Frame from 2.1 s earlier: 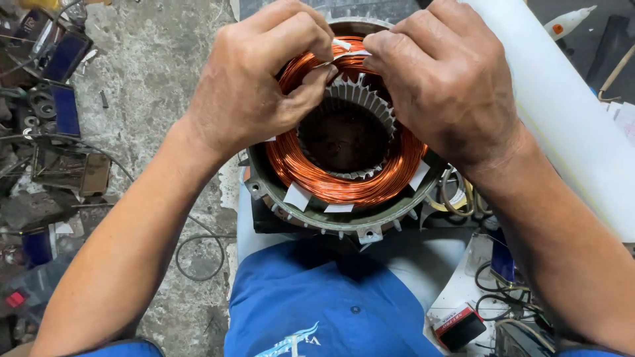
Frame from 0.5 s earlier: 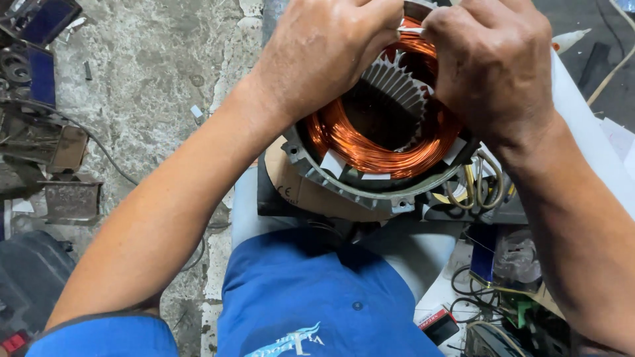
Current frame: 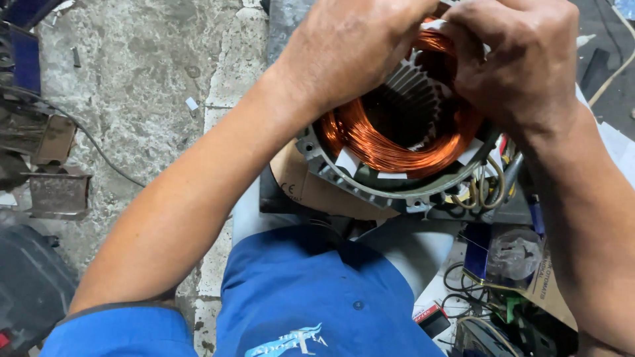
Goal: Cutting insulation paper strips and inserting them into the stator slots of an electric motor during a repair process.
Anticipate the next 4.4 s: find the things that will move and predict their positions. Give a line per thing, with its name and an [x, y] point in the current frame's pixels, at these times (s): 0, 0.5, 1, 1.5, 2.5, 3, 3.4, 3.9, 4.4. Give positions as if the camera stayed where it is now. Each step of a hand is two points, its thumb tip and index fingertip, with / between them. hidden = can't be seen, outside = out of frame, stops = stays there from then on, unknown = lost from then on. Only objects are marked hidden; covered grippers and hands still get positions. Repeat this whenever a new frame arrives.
curved white insulation paper piece: [433, 25] [432, 27] [427, 28] [419, 28] [429, 25] [428, 20] [425, 19] [436, 24] [436, 27]
right hand: [453, 21]/[453, 41] [455, 18]/[462, 39] [458, 12]/[458, 35] [446, 15]/[445, 28] [446, 13]/[448, 36] [466, 7]/[466, 50] [467, 17]/[463, 42] [477, 12]/[464, 33] [469, 16]/[461, 34]

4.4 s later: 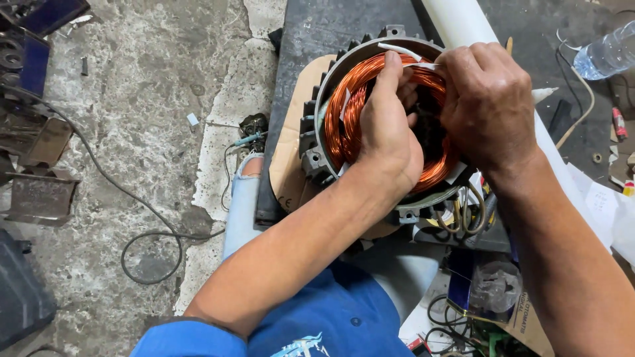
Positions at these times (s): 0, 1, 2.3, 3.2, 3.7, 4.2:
left hand: [392, 57]/[417, 67] [403, 88]/[413, 76] [417, 108]/[414, 87] unknown
right hand: [452, 59]/[445, 73] [456, 62]/[448, 75] [453, 55]/[442, 72] [456, 71]/[454, 89] [449, 70]/[456, 97] [460, 68]/[464, 90]

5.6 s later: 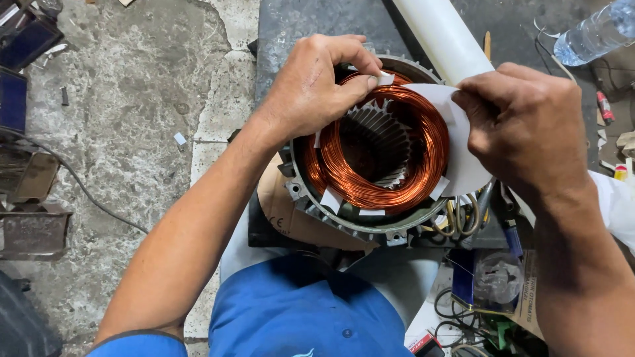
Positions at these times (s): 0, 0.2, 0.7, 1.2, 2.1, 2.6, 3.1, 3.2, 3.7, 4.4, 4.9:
curved white insulation paper piece: [459, 137] [464, 136] [456, 148] [456, 144] [506, 192] [502, 186] [511, 193] [503, 193] [492, 186] [472, 177] [466, 175]
left hand: [372, 79]/[377, 82] [372, 80]/[376, 82] [375, 85]/[380, 84] [378, 80]/[377, 82] [381, 84]/[379, 80] [382, 91]/[380, 82] [422, 92]/[428, 83] [450, 97]/[454, 92] [427, 89]/[433, 106] [437, 96]/[431, 105] [424, 77]/[419, 93]
right hand: [455, 95]/[455, 96] [453, 87]/[456, 94] [450, 114]/[447, 110] [448, 103]/[445, 108] [503, 144]/[508, 133] [485, 135]/[480, 126] [498, 137]/[492, 130] [498, 136]/[493, 127] [502, 130]/[497, 128] [456, 118]/[461, 117] [446, 114]/[457, 112]

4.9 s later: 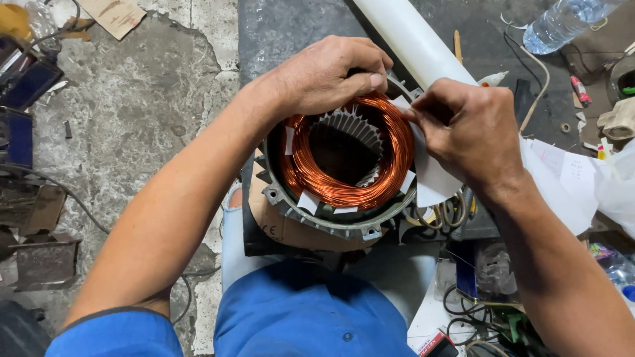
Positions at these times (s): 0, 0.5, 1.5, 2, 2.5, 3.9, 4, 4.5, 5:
curved white insulation paper piece: [429, 167] [419, 159] [418, 159] [418, 160] [413, 160] [367, 93] [368, 93] [365, 91] [356, 90]
left hand: [376, 80]/[375, 95] [385, 87]/[385, 92] [343, 89]/[341, 87] [335, 89]/[336, 85] [341, 88]/[341, 85] [341, 88]/[346, 85] [341, 86]/[347, 87] [343, 92]/[350, 88] [334, 91]/[331, 92]
right hand: [403, 112]/[413, 109] [417, 119]/[412, 119] [381, 82]/[381, 94] [381, 87]/[394, 103] [376, 88]/[393, 108] [389, 86]/[381, 90] [395, 85]/[384, 92] [387, 86]/[380, 97] [378, 79]/[377, 99]

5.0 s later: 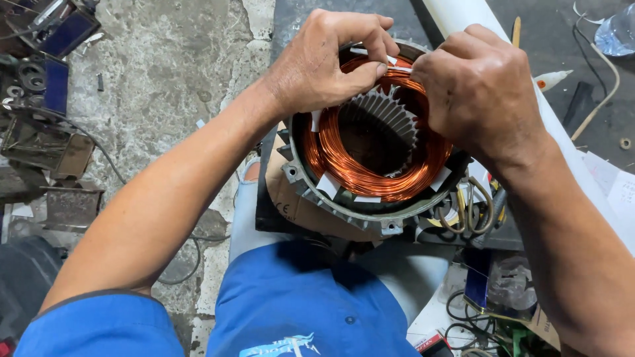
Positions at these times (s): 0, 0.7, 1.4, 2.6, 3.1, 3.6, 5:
curved white insulation paper piece: [402, 69] [399, 68] [403, 64] [404, 68] [405, 69] [412, 71] [415, 72]
left hand: [379, 67]/[375, 67] [368, 71]/[376, 65] [383, 97]/[384, 72] [355, 78]/[382, 82] [359, 87]/[390, 78] [366, 80]/[412, 72] [417, 63]/[415, 44]
right hand: [429, 59]/[424, 83] [429, 58]/[428, 76] [440, 60]/[430, 72] [430, 62]/[426, 75] [426, 61]/[430, 80] [430, 67]/[436, 78] [437, 62]/[436, 82]

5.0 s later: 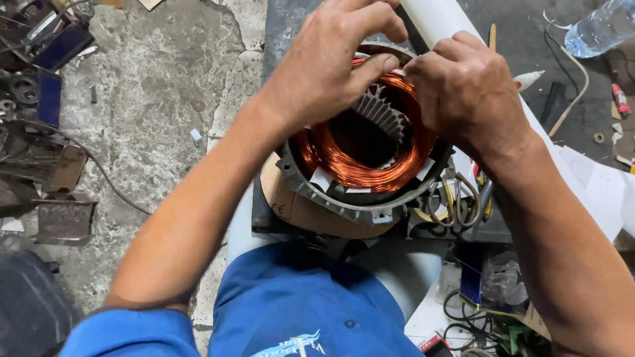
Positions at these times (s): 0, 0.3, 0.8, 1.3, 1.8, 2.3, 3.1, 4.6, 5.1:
curved white insulation paper piece: [399, 72] [403, 72] [396, 71] [392, 68] [386, 66] [400, 76] [421, 92] [398, 72] [386, 71]
left hand: [399, 63]/[395, 45] [398, 68]/[386, 68] [382, 71]/[390, 63] [382, 60]/[386, 57] [375, 63]/[376, 59] [373, 57]/[374, 57] [381, 60]/[374, 63] [389, 63]/[388, 71] [332, 88]/[348, 54]
right hand: [418, 63]/[418, 82] [405, 64]/[418, 82] [415, 61]/[417, 82] [411, 59]/[419, 86] [406, 56]/[407, 79] [402, 58]/[390, 77] [409, 75]/[412, 75] [412, 60]/[420, 88] [421, 65]/[422, 93]

